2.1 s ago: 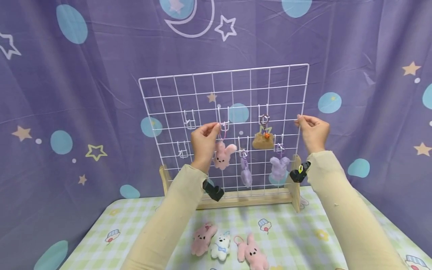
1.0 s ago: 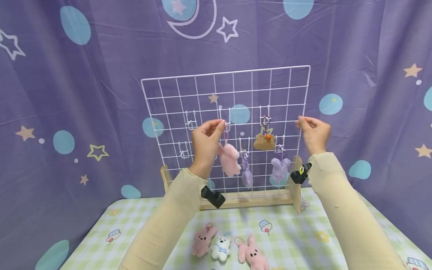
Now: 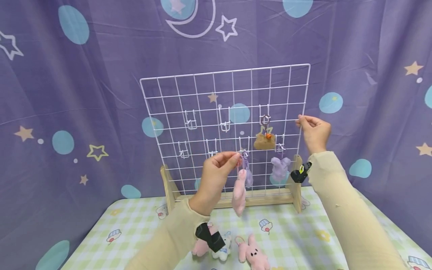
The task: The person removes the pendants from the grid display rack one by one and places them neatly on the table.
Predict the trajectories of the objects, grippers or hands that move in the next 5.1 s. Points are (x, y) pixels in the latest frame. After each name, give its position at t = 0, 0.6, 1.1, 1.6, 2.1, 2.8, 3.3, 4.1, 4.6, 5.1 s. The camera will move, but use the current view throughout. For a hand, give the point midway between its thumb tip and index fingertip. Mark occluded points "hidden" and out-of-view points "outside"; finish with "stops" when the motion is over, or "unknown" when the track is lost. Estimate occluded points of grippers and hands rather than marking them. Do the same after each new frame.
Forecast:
pink plush bunny keychain: (240, 194) (262, 223) (289, 248) (305, 257) (297, 251) (294, 250) (289, 249) (288, 246) (289, 243) (289, 243)
left hand: (235, 156) (262, 188) (291, 213) (305, 222) (294, 217) (289, 215) (276, 213) (266, 214) (257, 203) (237, 184)

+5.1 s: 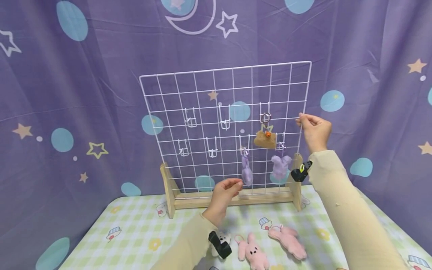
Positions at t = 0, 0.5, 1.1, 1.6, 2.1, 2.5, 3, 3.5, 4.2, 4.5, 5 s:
purple plush bunny keychain: (247, 173) (247, 173) (247, 173) (247, 174) (244, 173) (243, 172) (241, 176) (244, 174) (257, 196) (266, 215) (285, 253)
left hand: (237, 182) (232, 162) (238, 155) (240, 154) (238, 154) (236, 152) (235, 155) (237, 152) (251, 172) (262, 193) (280, 231)

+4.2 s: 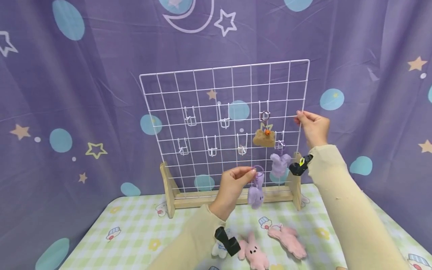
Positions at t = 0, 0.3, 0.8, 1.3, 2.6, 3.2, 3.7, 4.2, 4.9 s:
purple plush bunny keychain: (256, 194) (265, 213) (283, 250) hidden (281, 259) stops
left hand: (250, 171) (261, 191) (279, 229) (294, 259) (273, 240) (270, 238) (263, 207) (258, 160) (255, 126)

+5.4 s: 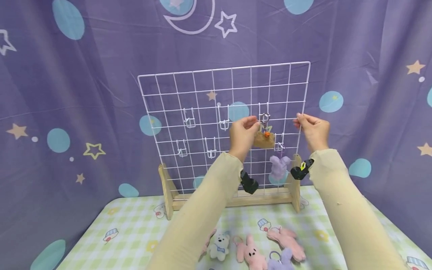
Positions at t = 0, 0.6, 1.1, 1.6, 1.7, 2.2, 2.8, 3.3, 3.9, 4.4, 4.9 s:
brown plush capybara keychain: (264, 141) (267, 140) (265, 140) (265, 157) (264, 163) (249, 195) (226, 231) (217, 258) (215, 266) (224, 266) (232, 267)
left hand: (254, 120) (260, 120) (259, 118) (257, 132) (254, 138) (238, 170) (217, 207) (209, 236) (206, 249) (216, 257) (225, 257)

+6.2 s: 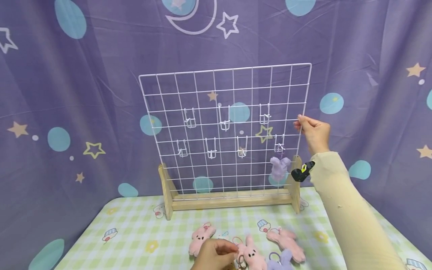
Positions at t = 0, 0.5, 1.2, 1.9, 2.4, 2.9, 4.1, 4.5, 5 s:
purple plush bunny keychain: (280, 167) (280, 167) (280, 167) (280, 167) (280, 167) (280, 167) (281, 171) (281, 172) (275, 185)
left hand: (234, 252) (242, 228) (249, 201) (269, 171) (267, 157) (270, 151) (274, 150) (274, 151) (267, 162)

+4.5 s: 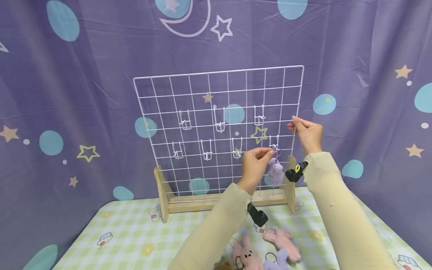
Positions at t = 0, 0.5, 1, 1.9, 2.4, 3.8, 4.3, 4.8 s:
purple plush bunny keychain: (276, 173) (270, 185) (249, 209) (209, 255) (195, 264) hidden (203, 267) (203, 266)
left hand: (269, 151) (262, 163) (240, 187) (197, 233) (186, 248) unknown

